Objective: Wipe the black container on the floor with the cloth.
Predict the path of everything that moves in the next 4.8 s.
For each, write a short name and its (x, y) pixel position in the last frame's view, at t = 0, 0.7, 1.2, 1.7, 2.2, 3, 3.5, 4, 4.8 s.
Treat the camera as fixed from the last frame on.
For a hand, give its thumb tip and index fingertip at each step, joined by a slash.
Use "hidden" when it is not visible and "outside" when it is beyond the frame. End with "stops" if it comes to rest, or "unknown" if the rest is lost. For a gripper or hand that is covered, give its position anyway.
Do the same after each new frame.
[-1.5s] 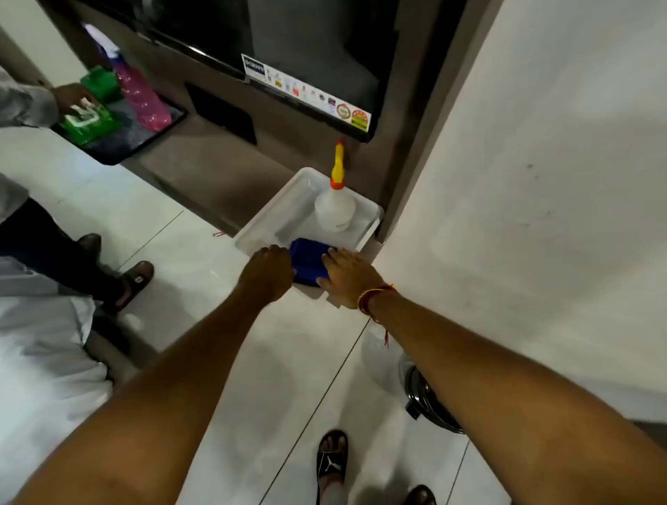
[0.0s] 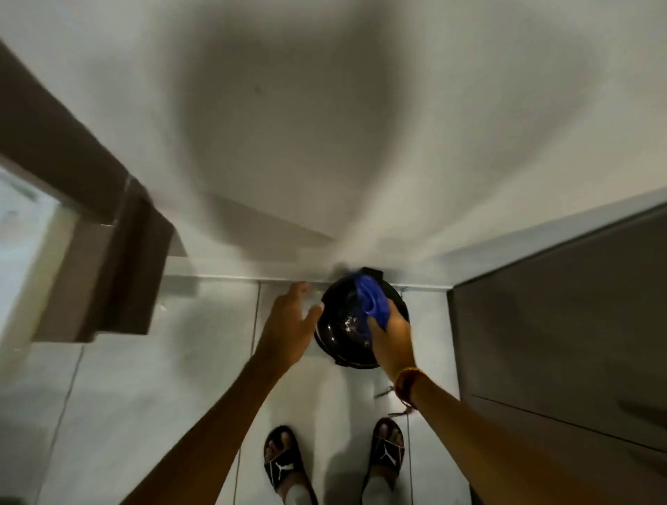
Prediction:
folded blue cloth: (372, 301) (354, 303) (357, 333) (377, 308) (392, 319) (391, 291) (385, 302) (374, 333) (360, 356)
left hand: (323, 303)/(308, 282) (352, 358)/(328, 307) (351, 357)/(328, 309) (351, 359)/(328, 308) (353, 359)/(329, 309) (356, 357)/(329, 309) (355, 359)/(330, 308) (354, 359)/(329, 309) (345, 356)/(330, 309)
right hand: (373, 317)/(369, 301) (351, 320)/(346, 294) (361, 355)/(348, 332) (373, 325)/(371, 299) (390, 336)/(387, 310) (385, 299)/(391, 281) (379, 311)/(385, 290) (376, 354)/(367, 329) (362, 376)/(357, 349)

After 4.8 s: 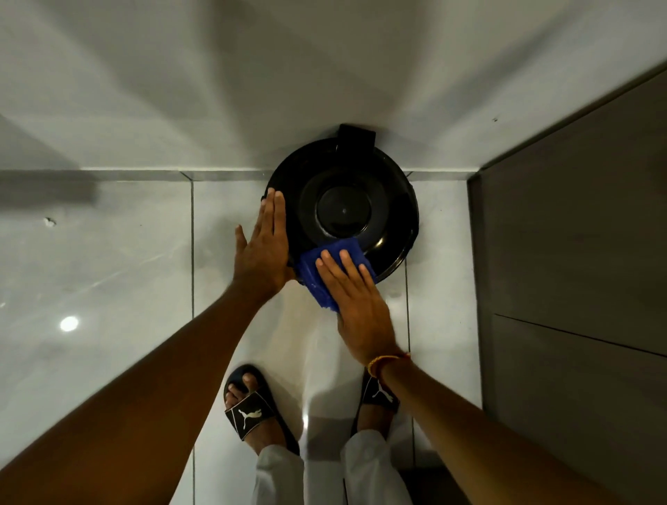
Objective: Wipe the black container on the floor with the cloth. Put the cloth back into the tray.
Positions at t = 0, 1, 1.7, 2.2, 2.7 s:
folded blue cloth: (335, 273) (373, 219) (401, 251) hidden hidden
left hand: (311, 274)/(278, 197) (324, 281)/(276, 197) (317, 253)/(276, 225) unknown
right hand: (339, 303)/(327, 261) (374, 247)/(346, 214) (426, 277)/(409, 229) unknown

